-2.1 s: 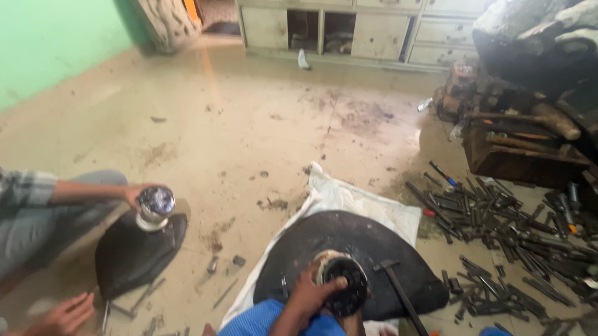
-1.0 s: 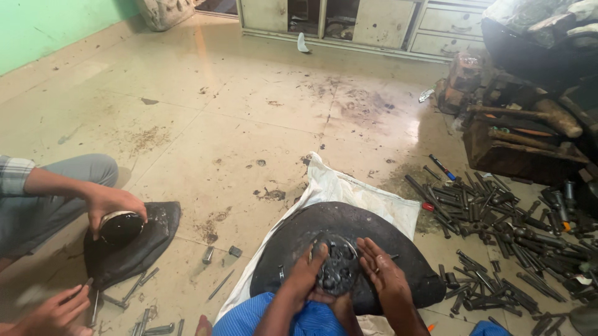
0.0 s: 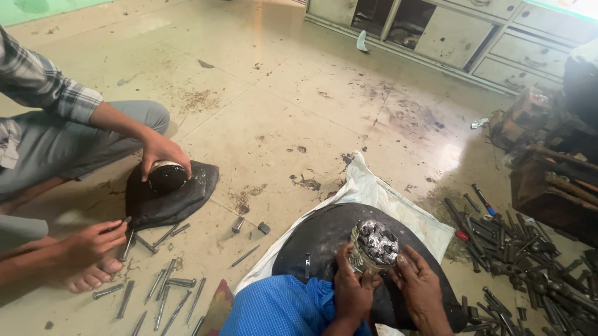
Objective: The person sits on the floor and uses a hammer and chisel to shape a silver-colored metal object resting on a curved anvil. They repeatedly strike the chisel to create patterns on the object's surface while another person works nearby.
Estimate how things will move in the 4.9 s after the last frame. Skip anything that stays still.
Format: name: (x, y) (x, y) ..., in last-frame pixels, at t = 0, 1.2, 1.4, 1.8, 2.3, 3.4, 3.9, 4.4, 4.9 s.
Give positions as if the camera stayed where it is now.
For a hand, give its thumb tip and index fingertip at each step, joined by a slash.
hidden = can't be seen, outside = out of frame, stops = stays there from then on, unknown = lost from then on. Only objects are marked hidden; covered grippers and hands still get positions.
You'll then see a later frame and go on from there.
embossed silver vessel: (374, 247) (361, 249) (358, 249) (364, 249) (372, 262) (376, 270) (382, 280) stops
left hand: (370, 269)/(351, 241) (360, 276)/(339, 242) (359, 279)/(338, 244) (359, 270)/(342, 238) (367, 281)/(360, 249) (227, 223)/(204, 200) (203, 194)/(183, 165) (202, 192)/(200, 165) (205, 197)/(178, 168)
right hand: (401, 255)/(403, 243) (391, 284)/(385, 266) (418, 261)/(405, 248) (379, 272)/(397, 237) (370, 274)/(370, 231) (373, 284)/(386, 241) (378, 298)/(393, 255) stops

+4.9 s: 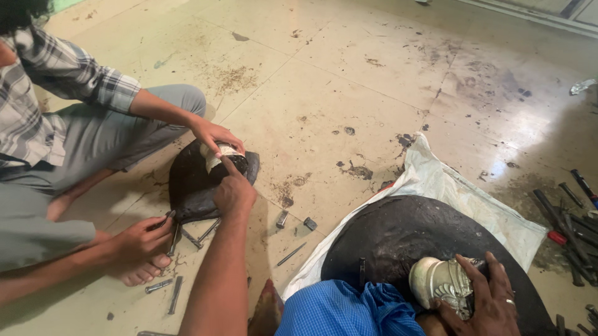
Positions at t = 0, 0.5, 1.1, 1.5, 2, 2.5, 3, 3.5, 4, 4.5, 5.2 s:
embossed silver vessel: (444, 286) (442, 285) (439, 282) (425, 276) (417, 274) (416, 282) (407, 290) (405, 291) (404, 301) (404, 302) (399, 298)
left hand: (246, 184)/(218, 154) (248, 185)/(224, 151) (263, 118)/(252, 82) (421, 300)/(398, 253) (409, 295)/(396, 260) (404, 299)/(394, 252) (399, 278)/(390, 256) (389, 273)/(380, 259) (240, 202)/(220, 174) (238, 200)/(222, 169) (265, 190)/(251, 163)
right hand: (437, 303)/(460, 257) (437, 303)/(458, 256) (432, 299)/(453, 251) (418, 297)/(429, 244) (406, 311)/(411, 270) (413, 308)/(445, 260) (414, 324)/(434, 279) (412, 332)/(428, 287) (413, 327)/(415, 282) (418, 328)/(412, 284) (397, 332)/(409, 283)

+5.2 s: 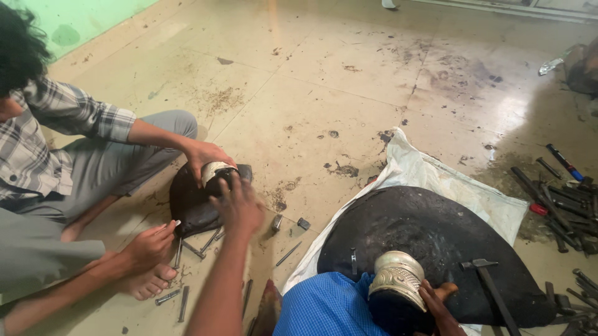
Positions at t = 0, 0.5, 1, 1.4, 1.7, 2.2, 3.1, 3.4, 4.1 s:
embossed silver vessel: (397, 285) (397, 274) (379, 279) (387, 276) (403, 252) (399, 255) (410, 273) (404, 269) (418, 286)
black-handled hammer: (498, 301) (498, 301) (498, 301) (498, 301) (498, 301) (490, 319) (504, 315) (519, 322) (519, 322)
orange pen: hidden hidden outside outside outside outside outside outside (462, 326)
left hand: (261, 198)/(245, 175) (408, 279)/(378, 247) (368, 266)/(356, 253) (389, 288)/(363, 243) (412, 271)/(385, 222) (416, 281)/(368, 245) (382, 292)/(401, 244) (396, 248)/(383, 224) (413, 239)/(397, 243)
right hand: (399, 318)/(405, 269) (397, 320)/(403, 269) (395, 323)/(407, 286) (402, 318)/(415, 289) (397, 310)/(414, 276) outside outside outside (436, 314)/(448, 286)

